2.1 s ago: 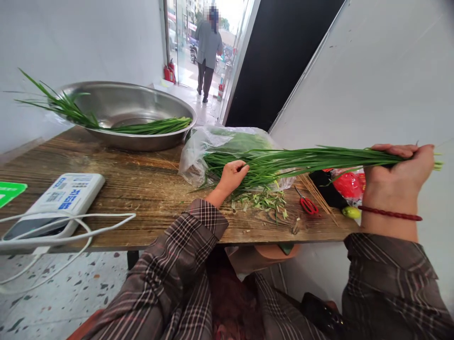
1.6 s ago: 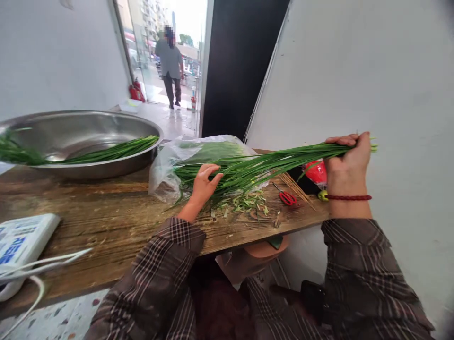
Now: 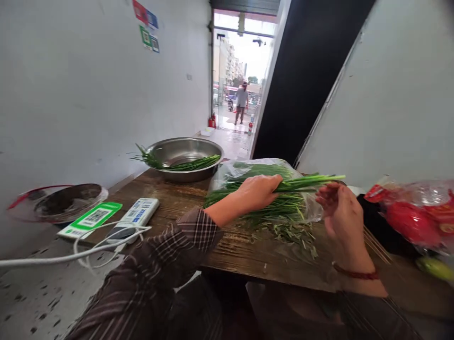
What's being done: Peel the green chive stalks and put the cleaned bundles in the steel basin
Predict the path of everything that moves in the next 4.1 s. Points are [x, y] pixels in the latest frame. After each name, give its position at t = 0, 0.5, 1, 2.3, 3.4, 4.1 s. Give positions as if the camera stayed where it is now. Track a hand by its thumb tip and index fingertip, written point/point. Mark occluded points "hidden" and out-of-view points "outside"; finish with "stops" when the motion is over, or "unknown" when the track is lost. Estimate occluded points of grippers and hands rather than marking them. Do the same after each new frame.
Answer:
large bundle of green chives: [273, 187] [187, 142] [184, 159] [201, 167] stops
left hand: [277, 194]/[276, 189] [213, 140]/[216, 136] [211, 159]/[211, 150] [279, 214]/[284, 203] [275, 203]/[274, 210] [274, 203]/[274, 208]
right hand: [339, 189]/[327, 190] [299, 245]/[297, 242] [299, 242]/[298, 241] [305, 191]/[301, 191] [298, 195]/[285, 198] [280, 205]/[283, 190]

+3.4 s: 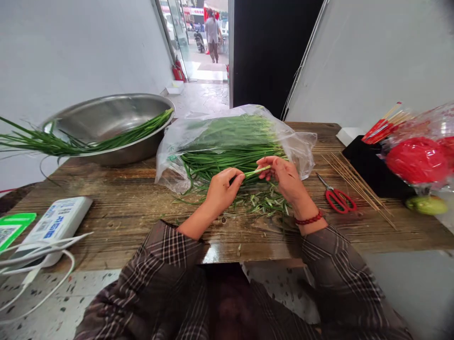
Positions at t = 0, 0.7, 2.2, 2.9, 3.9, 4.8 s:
left hand: [243, 175]/[244, 183] [243, 175]/[244, 181] [241, 182]/[242, 182] [236, 177]/[236, 182] [244, 180]/[243, 190] [241, 177]/[237, 189]
right hand: [272, 160]/[257, 166] [250, 176]/[254, 155] [253, 180]/[250, 177] [281, 156]/[276, 160] [251, 171]/[250, 178] [247, 173]/[246, 174]

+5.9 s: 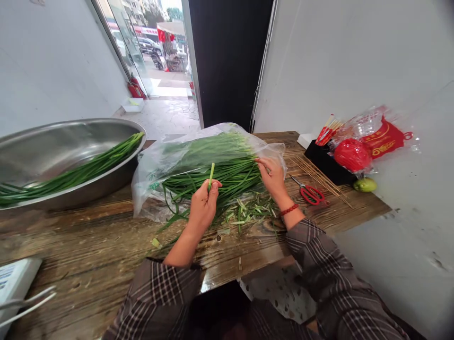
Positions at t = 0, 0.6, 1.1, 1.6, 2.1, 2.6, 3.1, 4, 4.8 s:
small bunch of green chive stalks: [209, 189] [204, 194] [222, 199] [220, 199] [223, 200] [215, 197] [217, 198] [217, 199] [206, 193]
left hand: [217, 185]/[221, 189] [213, 185]/[219, 185] [233, 194]/[232, 197] [227, 194]/[228, 197] [230, 197]/[230, 202] [227, 191]/[225, 200] [234, 191]/[232, 200] [233, 195]/[230, 203] [216, 185]/[219, 188]
right hand: [260, 164]/[254, 162] [257, 170]/[255, 173] [247, 180]/[245, 185] [243, 183]/[240, 181] [237, 186]/[237, 190] [242, 189]/[237, 185] [237, 186]/[237, 192] [243, 180]/[244, 184] [255, 170]/[251, 173]

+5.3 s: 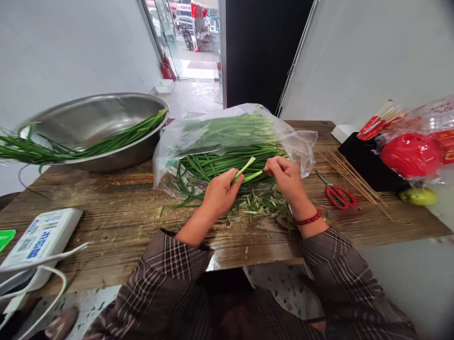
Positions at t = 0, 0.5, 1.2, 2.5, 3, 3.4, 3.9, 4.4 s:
small bunch of green chive stalks: [231, 181] [231, 181] [231, 182] [220, 176] [230, 180] [233, 183] stops
left hand: [242, 176]/[238, 186] [246, 178]/[241, 190] [242, 179]/[235, 188] [233, 168]/[232, 176] [242, 176]/[246, 174] [243, 181]/[239, 188] stops
right hand: [270, 161]/[268, 172] [253, 175]/[252, 168] [270, 165]/[267, 162] [276, 158]/[275, 155] [261, 175]/[258, 173] [257, 178]/[255, 168] [260, 174]/[259, 165] [268, 173]/[261, 169]

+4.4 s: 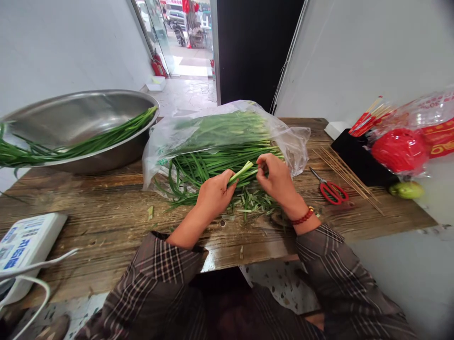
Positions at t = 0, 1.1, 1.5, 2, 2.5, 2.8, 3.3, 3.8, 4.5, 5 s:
small bunch of green chive stalks: [227, 184] [221, 178] [217, 175] [220, 177] [223, 179] [226, 182] stops
left hand: [236, 181]/[234, 185] [234, 175]/[230, 171] [228, 171]/[228, 171] [232, 171]/[236, 166] [237, 174]/[238, 178] [241, 179]/[241, 182] [239, 181]/[238, 187] stops
right hand: [262, 172]/[255, 168] [269, 157]/[261, 149] [273, 154]/[272, 151] [261, 176]/[258, 173] [254, 175]/[251, 170] [253, 168]/[253, 171] [246, 178]/[249, 171] [257, 175]/[254, 168] [251, 177]/[249, 174] [264, 158]/[262, 166]

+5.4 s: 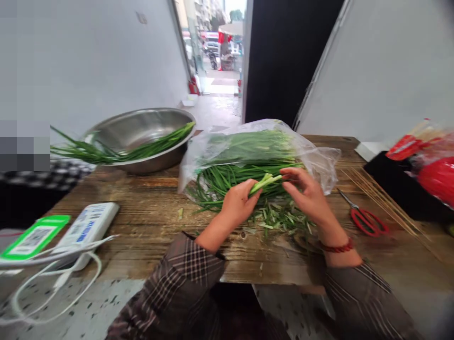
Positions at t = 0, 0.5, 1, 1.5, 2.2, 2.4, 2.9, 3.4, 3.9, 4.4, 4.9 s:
small bunch of green chive stalks: [252, 191] [253, 196] [254, 193] [250, 189] [242, 182] [244, 183] [245, 188] [254, 197] stops
left hand: [260, 190]/[260, 192] [260, 198]/[263, 195] [255, 196]/[259, 192] [248, 193]/[256, 183] [255, 178]/[254, 181] [255, 179]/[254, 181] [256, 183]/[257, 181] [264, 194]/[267, 192] [264, 191]/[261, 197] [262, 188]/[259, 194] [264, 192]/[262, 192]
right hand: [284, 185]/[281, 172] [279, 190]/[268, 179] [289, 178]/[284, 170] [293, 175]/[287, 167] [300, 171]/[294, 163] [298, 171]/[293, 168] [285, 189]/[280, 185] [280, 190]/[276, 186] [281, 191]/[277, 179] [293, 179]/[289, 182] [284, 178]/[280, 182]

